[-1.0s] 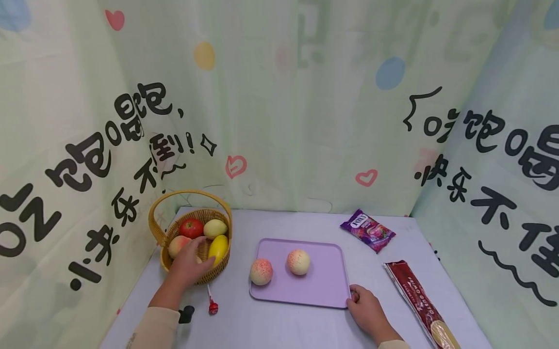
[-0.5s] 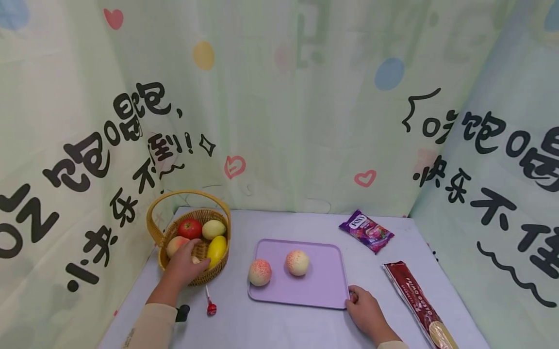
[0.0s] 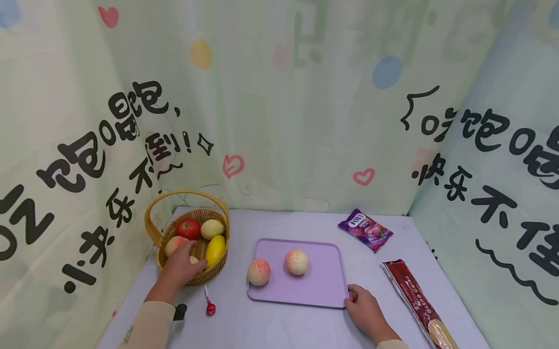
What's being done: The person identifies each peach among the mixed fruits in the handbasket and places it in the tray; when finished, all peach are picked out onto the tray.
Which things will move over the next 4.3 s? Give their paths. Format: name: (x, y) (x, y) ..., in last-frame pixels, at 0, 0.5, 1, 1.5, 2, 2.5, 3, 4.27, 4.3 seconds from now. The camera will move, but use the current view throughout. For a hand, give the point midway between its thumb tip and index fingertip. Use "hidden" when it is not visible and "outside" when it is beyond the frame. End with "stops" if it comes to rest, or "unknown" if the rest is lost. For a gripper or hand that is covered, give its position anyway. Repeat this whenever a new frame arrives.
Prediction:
pale pink speckled peach: (192, 262) (192, 262) (192, 262) (192, 262) (189, 260) (187, 257) (187, 253) (200, 247) (200, 247)
left hand: (212, 249) (208, 254) (206, 258) (206, 259) (203, 257) (202, 253) (202, 248) (215, 242) (216, 242)

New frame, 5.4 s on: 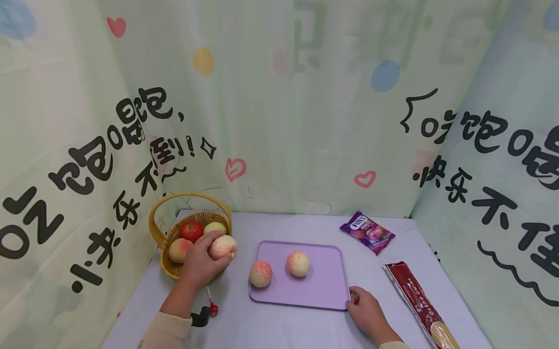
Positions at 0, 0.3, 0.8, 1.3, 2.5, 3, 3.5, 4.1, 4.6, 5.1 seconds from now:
pale pink speckled peach: (223, 248) (229, 250) (241, 251) (253, 258) (278, 274) (282, 276) (286, 281) (289, 285) stops
left hand: (239, 242) (244, 244) (256, 247) (269, 253) (294, 271) (297, 274) (301, 278) (303, 282) stops

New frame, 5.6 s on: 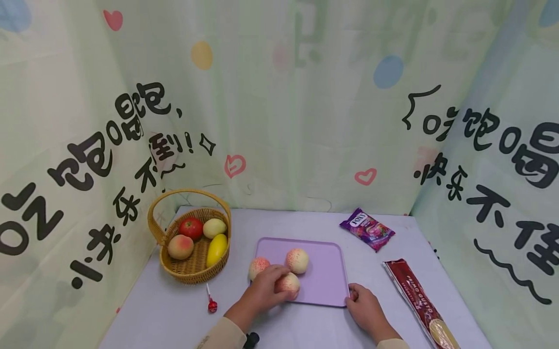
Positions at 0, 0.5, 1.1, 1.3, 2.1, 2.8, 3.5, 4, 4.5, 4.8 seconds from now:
left hand: (300, 280) (292, 280) (284, 275) (279, 271) (250, 254) (230, 246) (220, 242) (214, 239) (210, 237) (207, 235)

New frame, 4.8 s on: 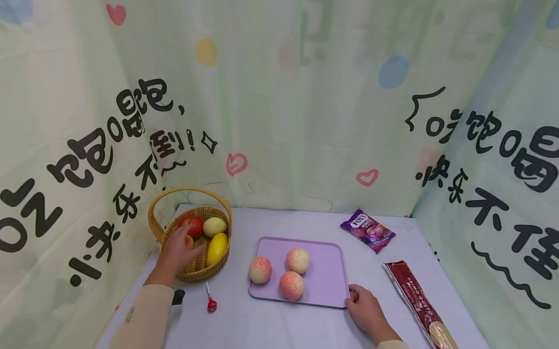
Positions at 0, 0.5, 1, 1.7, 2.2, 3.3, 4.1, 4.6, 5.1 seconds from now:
yellow and red peach: (183, 243) (183, 242) (183, 242) (190, 247) (190, 247) (191, 238) (201, 243) (214, 246) (231, 242)
left hand: (207, 233) (204, 235) (201, 237) (202, 245) (203, 246) (203, 235) (213, 239) (226, 242) (245, 239)

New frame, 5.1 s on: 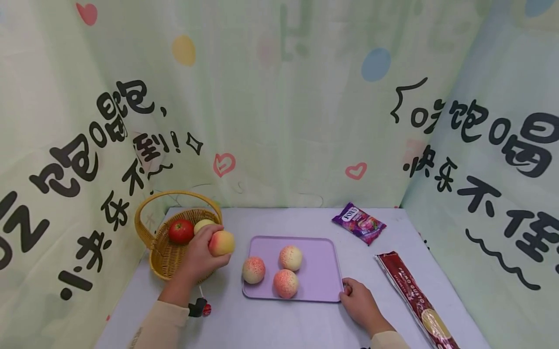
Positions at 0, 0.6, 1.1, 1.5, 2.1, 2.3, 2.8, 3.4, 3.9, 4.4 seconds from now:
yellow and red peach: (221, 244) (251, 249) (273, 256) (287, 261) (304, 270) (307, 271) (313, 276) (321, 280) (324, 282) (326, 284)
left hand: (237, 240) (266, 245) (287, 253) (301, 259) (317, 266) (320, 268) (324, 271) (333, 277) stops

